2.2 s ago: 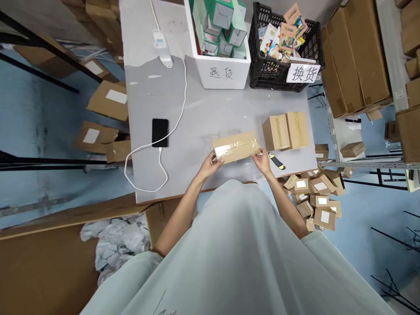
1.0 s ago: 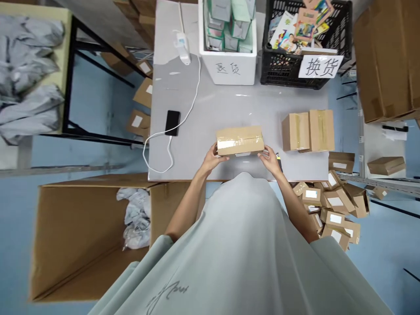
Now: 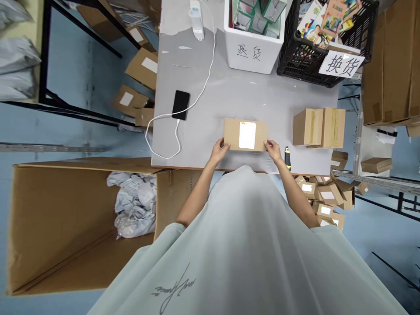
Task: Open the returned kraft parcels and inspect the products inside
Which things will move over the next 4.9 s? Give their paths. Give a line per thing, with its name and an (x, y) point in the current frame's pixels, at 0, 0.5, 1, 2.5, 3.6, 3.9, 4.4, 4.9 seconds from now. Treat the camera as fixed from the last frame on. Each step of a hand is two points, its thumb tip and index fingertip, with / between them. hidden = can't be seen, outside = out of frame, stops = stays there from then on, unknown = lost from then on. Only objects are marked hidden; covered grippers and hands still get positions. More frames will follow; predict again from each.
left hand: (230, 144)/(227, 137) (233, 147)/(229, 139) (227, 144)/(224, 136) (225, 137)/(222, 132) (223, 129)/(220, 128) (218, 138)/(221, 137) (222, 138)/(219, 133) (222, 140)/(225, 144)
right hand: (263, 140)/(263, 142) (258, 148)/(259, 141) (266, 142)/(265, 143) (260, 133)/(258, 134) (260, 131)/(261, 128) (260, 145)/(257, 140) (261, 136)/(260, 141) unknown

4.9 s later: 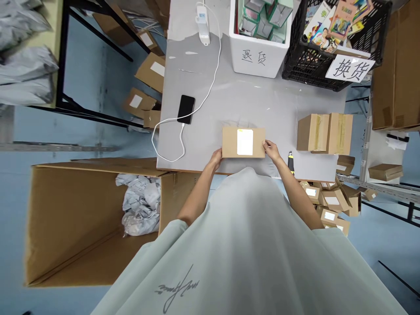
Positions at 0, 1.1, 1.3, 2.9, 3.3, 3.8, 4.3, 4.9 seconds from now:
small kraft cardboard box: (243, 142) (257, 139) (255, 141) stops
black and yellow utility knife: (291, 162) (291, 162) (291, 162) (291, 162) (291, 162) (290, 160) (289, 149) (247, 146)
left hand: (225, 144)/(228, 148) (245, 145)/(242, 136) (244, 148)/(242, 137) (230, 141)/(230, 141) (231, 142)/(229, 142) (235, 143)/(229, 141) (237, 146)/(230, 136) (238, 148)/(237, 135)

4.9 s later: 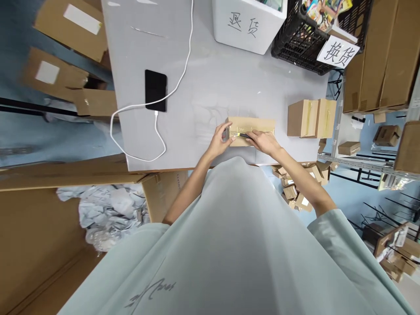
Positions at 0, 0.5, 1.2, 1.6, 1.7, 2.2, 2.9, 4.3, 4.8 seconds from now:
black and yellow utility knife: (247, 136) (244, 133) (237, 130) (246, 129) (250, 129) (283, 127) (279, 136) (279, 130) (285, 131)
left hand: (236, 138)/(231, 124) (236, 138)/(232, 123) (233, 137)/(229, 123) (236, 138)/(231, 123) (236, 137)/(231, 123) (236, 135)/(227, 122) (245, 130)/(238, 112) (251, 129)/(246, 118) (252, 129)/(246, 118)
right hand: (247, 139)/(246, 135) (247, 136)/(247, 132) (243, 130)/(238, 129) (248, 131)/(244, 129) (252, 130)/(248, 129) (282, 128)/(279, 127) (276, 138)/(269, 135) (278, 131)/(275, 128) (283, 133)/(281, 130)

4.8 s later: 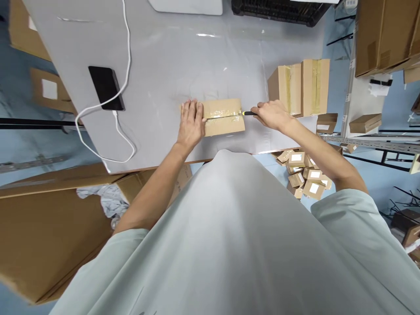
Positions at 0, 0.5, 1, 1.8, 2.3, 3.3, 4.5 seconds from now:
small kraft cardboard box: (217, 117) (215, 117) (215, 117) (215, 117) (212, 117) (213, 119) (204, 121)
black and yellow utility knife: (249, 114) (242, 116) (245, 113) (252, 122) (250, 124) (247, 122) (245, 130)
left hand: (209, 117)/(205, 103) (208, 117)/(205, 103) (209, 117)/(205, 103) (228, 123)/(221, 100) (226, 116)/(222, 104) (228, 117)/(222, 106) (192, 114)/(164, 107)
right hand: (251, 116)/(252, 113) (244, 117)/(244, 114) (243, 117)/(245, 114) (250, 117)/(246, 124) (247, 121)/(244, 127) (244, 124)/(244, 128) (240, 127)/(240, 131)

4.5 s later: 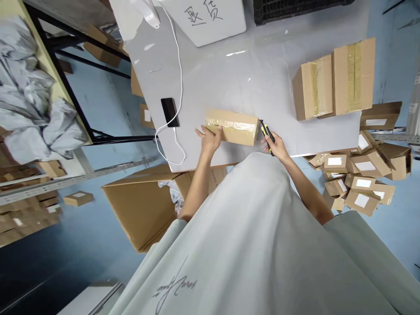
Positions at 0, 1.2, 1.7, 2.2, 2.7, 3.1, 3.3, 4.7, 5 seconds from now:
black and yellow utility knife: (267, 135) (264, 134) (261, 133) (267, 149) (271, 143) (259, 147) (253, 146) (286, 132) (290, 136)
left hand: (221, 124)/(202, 120) (250, 128)/(244, 115) (249, 128)/(244, 115) (248, 127)/(244, 115) (252, 131)/(250, 118) (246, 140)/(243, 124) (240, 139)/(239, 125) (222, 130)/(213, 113) (216, 124)/(211, 110)
right hand: (262, 132)/(263, 135) (261, 135)/(259, 134) (259, 133)/(255, 131) (265, 151)/(262, 149) (269, 143)/(266, 143) (252, 150)/(252, 146) (246, 151)/(247, 147) (279, 132)/(280, 122) (249, 137)/(249, 126)

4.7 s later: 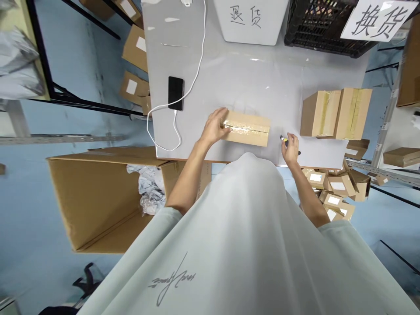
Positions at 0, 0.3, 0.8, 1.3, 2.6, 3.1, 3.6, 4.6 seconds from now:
pink product in clear plastic wrap: hidden hidden (245, 130) (245, 130) (246, 129) (246, 130) (246, 132) (214, 123)
left hand: (236, 128)/(230, 110) (234, 121)/(229, 107) (233, 104)/(227, 89) (247, 128)/(246, 110) (246, 134)/(246, 124) (246, 136)/(246, 125) (245, 138)/(248, 132) (214, 123)/(208, 118)
right hand: (283, 142)/(285, 134) (259, 141)/(261, 131) (260, 154)/(258, 152) (260, 148)/(250, 142) (264, 145)/(268, 132) (264, 145)/(267, 133) (265, 145)/(268, 133) (266, 141)/(275, 130)

